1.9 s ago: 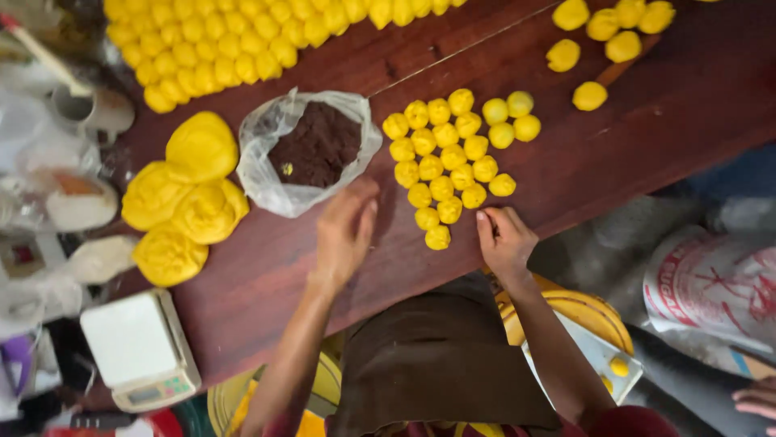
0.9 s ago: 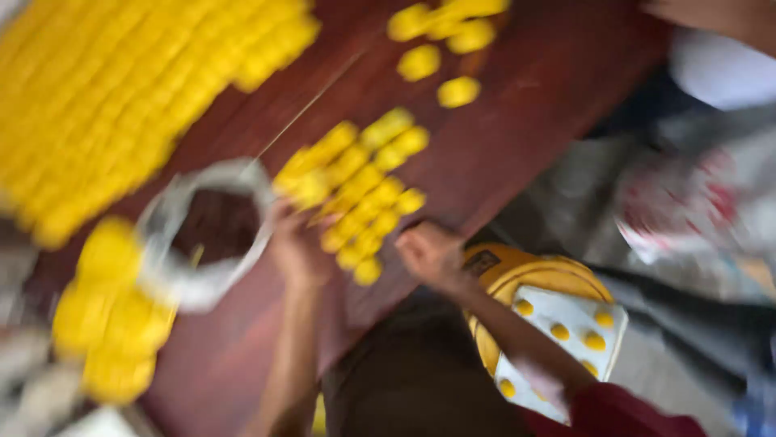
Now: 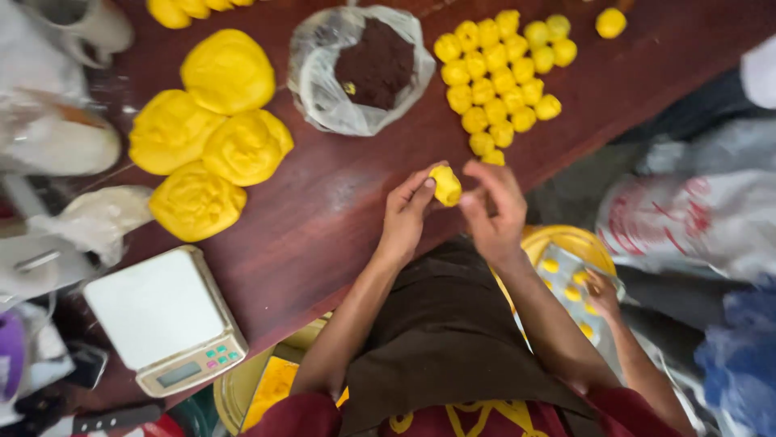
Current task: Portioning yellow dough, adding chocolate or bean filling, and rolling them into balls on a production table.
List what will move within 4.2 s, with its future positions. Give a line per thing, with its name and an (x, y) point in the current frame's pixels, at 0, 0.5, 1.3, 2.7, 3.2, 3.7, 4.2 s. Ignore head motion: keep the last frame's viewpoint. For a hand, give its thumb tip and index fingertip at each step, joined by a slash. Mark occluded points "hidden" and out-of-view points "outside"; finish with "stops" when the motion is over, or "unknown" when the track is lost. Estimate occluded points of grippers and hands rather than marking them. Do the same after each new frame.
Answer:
yellow dough piece: (445, 186) (467, 176) (338, 209) (398, 138) (390, 121) (413, 144) (402, 152)
dark brown filling lump: hidden hidden hidden (399, 137) (397, 124) (412, 146) (401, 154)
left hand: (432, 182)/(444, 165) (453, 174)/(456, 171) (330, 216)/(333, 205) (388, 142)/(393, 131) (401, 131)/(389, 116) (403, 153)/(398, 132) (398, 160)/(394, 139)
right hand: (459, 195)/(464, 169) (466, 170)/(473, 161) (395, 58)/(400, 42) (423, 124)/(412, 102) (417, 122)/(414, 104) (426, 142)/(419, 111) (410, 161)/(403, 138)

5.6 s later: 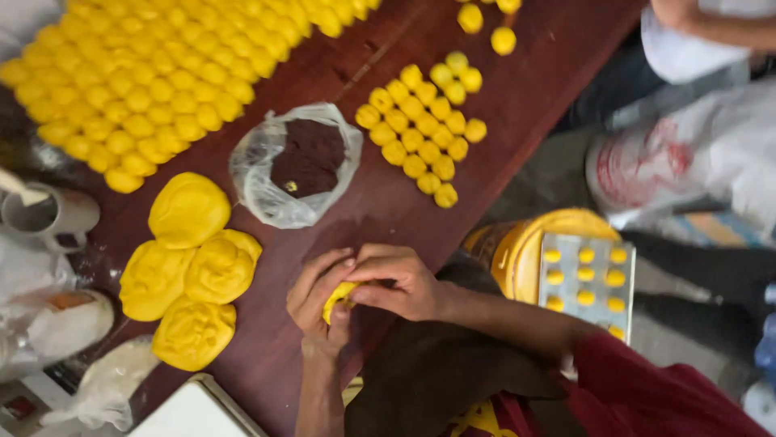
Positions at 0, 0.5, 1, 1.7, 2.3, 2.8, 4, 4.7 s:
yellow dough piece: (339, 299) (406, 265) (398, 280) (378, 323) (429, 280) (365, 290) (477, 199) (472, 204)
left hand: (346, 307)/(349, 263) (391, 257)/(384, 236) (376, 300)/(368, 244) (392, 323)/(384, 306) (421, 263)/(410, 218) (339, 275)/(372, 239) (458, 231)/(453, 210) (341, 212)/(335, 196)
right hand: (359, 294)/(348, 277) (410, 284)/(402, 254) (410, 288)/(398, 278) (371, 318)/(380, 309) (435, 277)/(420, 255) (371, 301)/(350, 276) (469, 214)/(478, 204) (476, 218)/(482, 215)

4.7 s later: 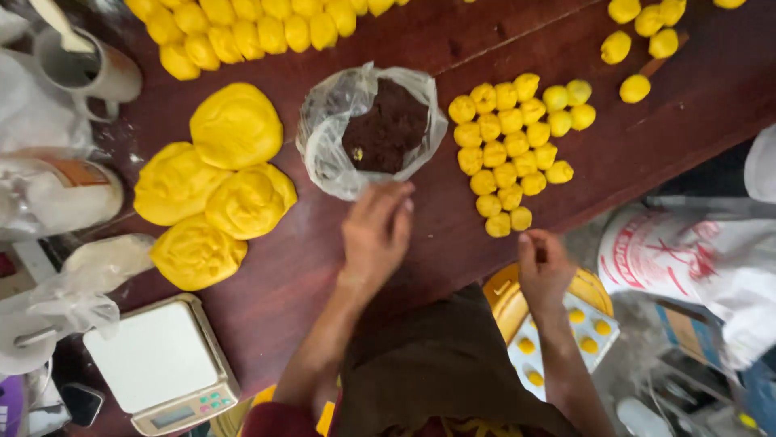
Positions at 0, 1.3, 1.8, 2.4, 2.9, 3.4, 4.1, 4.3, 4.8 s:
yellow dough piece: hidden (428, 219) (443, 204) (410, 241) (401, 221) (414, 209) (376, 275) (378, 277) (391, 273)
dark brown filling lump: hidden hidden hidden hidden (451, 118) (415, 216) (384, 283) (397, 284) hidden
left hand: (410, 203)/(411, 186) (423, 242)/(420, 213) (437, 221)/(438, 206) (402, 258)/(411, 247) (380, 229)/(392, 221) (403, 221)/(407, 205) (416, 298)/(398, 249) (392, 287)/(407, 261) (410, 263)/(403, 261)
right hand: (521, 237)/(526, 235) (444, 228)/(430, 219) (441, 208)/(444, 205) (407, 126)/(412, 87) (449, 128)/(453, 107) (429, 207)/(416, 189) (388, 275)/(378, 274) (406, 297)/(391, 270) (444, 285)/(441, 263)

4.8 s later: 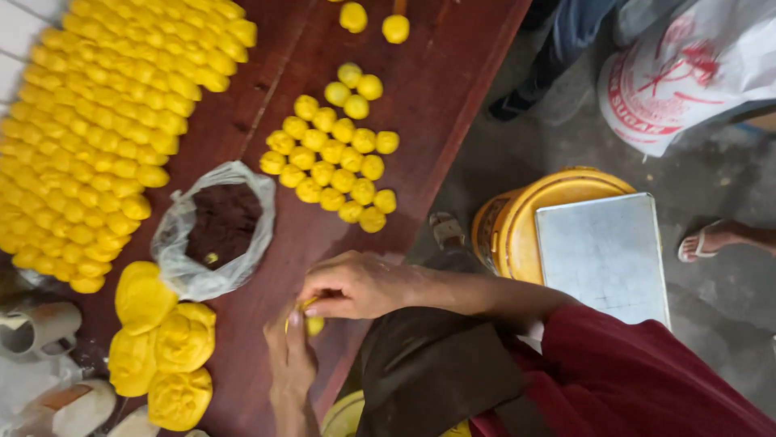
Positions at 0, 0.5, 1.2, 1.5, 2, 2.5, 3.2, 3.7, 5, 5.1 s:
yellow dough piece: (310, 318) (276, 312) (182, 368) (212, 341) (342, 272) (370, 202) (400, 165) stops
yellow dough piece: hidden hidden hidden hidden hidden hidden hidden (252, 179) (348, 351) (349, 345)
left hand: (298, 308)/(311, 303) (283, 319)/(287, 271) (205, 357)/(260, 294) (197, 339)/(235, 294) (359, 279)/(345, 241) (314, 307)/(279, 270) (220, 129)/(191, 110) (252, 187)/(255, 188) (346, 364)/(345, 354) (345, 355)/(344, 343)
right hand: (309, 316)/(295, 300) (300, 342)/(278, 319) (244, 372)/(225, 341) (246, 358)/(224, 330) (362, 291)/(350, 261) (403, 200)/(395, 182) (489, 175)/(489, 155) (466, 109)/(457, 106) (245, 164)/(234, 152) (250, 158)/(242, 150)

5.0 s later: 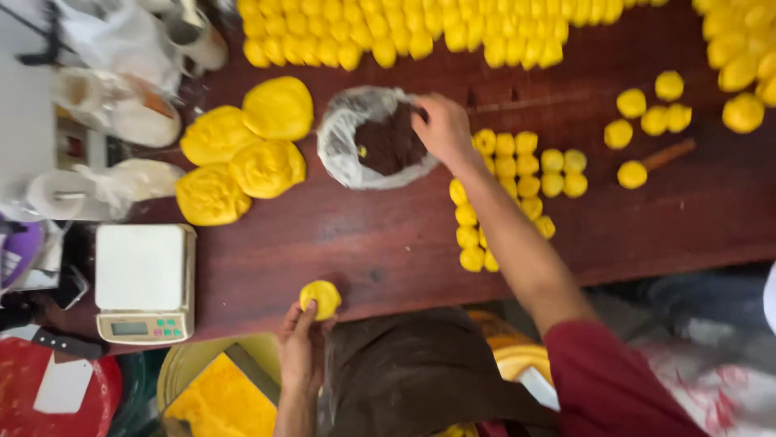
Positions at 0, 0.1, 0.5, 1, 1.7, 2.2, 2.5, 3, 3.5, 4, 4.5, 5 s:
yellow dough piece: (320, 299) (327, 296) (401, 215) (363, 225) (382, 213) (378, 206) (413, 218) (433, 207) (427, 235) (467, 235) (420, 252) (464, 216)
dark brown filling lump: hidden (431, 120) (402, 168) (363, 233) (377, 215) (375, 210) (414, 217) (419, 225) (425, 235) hidden hidden hidden
left hand: (309, 305)/(314, 298) (319, 298)/(325, 290) (382, 214)/(399, 212) (349, 233)/(359, 222) (378, 224)/(385, 211) (363, 221)/(372, 198) (399, 236)/(400, 214) (422, 219)/(422, 196) (440, 252)/(420, 192) (475, 224)/(476, 203) (440, 260)/(431, 249) (471, 197)/(488, 191)
right hand: (415, 119)/(418, 106) (425, 120)/(427, 111) (388, 217)/(387, 189) (437, 162)/(429, 138) (385, 222)/(378, 209) (424, 155)/(424, 135) (419, 197)/(411, 212) (421, 207)/(417, 192) (431, 238)/(420, 220) (478, 243)/(470, 225) (428, 248)/(428, 244) (467, 231)/(466, 204)

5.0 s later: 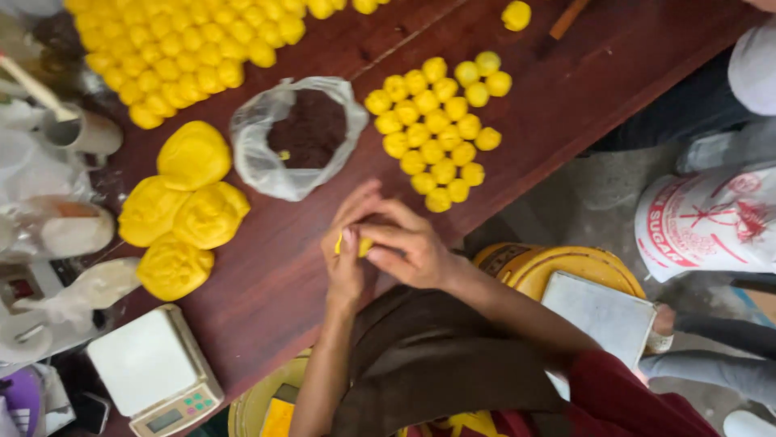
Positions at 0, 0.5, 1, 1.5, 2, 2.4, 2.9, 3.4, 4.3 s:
yellow dough piece: (355, 245) (371, 250) (407, 256) (462, 167) (472, 171) (477, 156) (483, 137) stops
yellow dough piece: outside outside outside outside outside outside (383, 186) (400, 194) (299, 235)
left hand: (350, 227)/(375, 199) (391, 252)/(396, 221) (390, 256)/(404, 215) (338, 236)/(344, 218) (335, 205)/(338, 188) (349, 208)/(351, 198) (361, 186)/(369, 181) (403, 197)/(400, 188) (254, 241)/(259, 232)
right hand: (368, 255)/(353, 230) (385, 251)/(373, 234) (410, 264)/(413, 245) (464, 173)/(468, 161) (468, 184)/(472, 170) (363, 7)/outside (356, 192)/(350, 165) (405, 175)/(405, 173) (339, 88)/(331, 62)

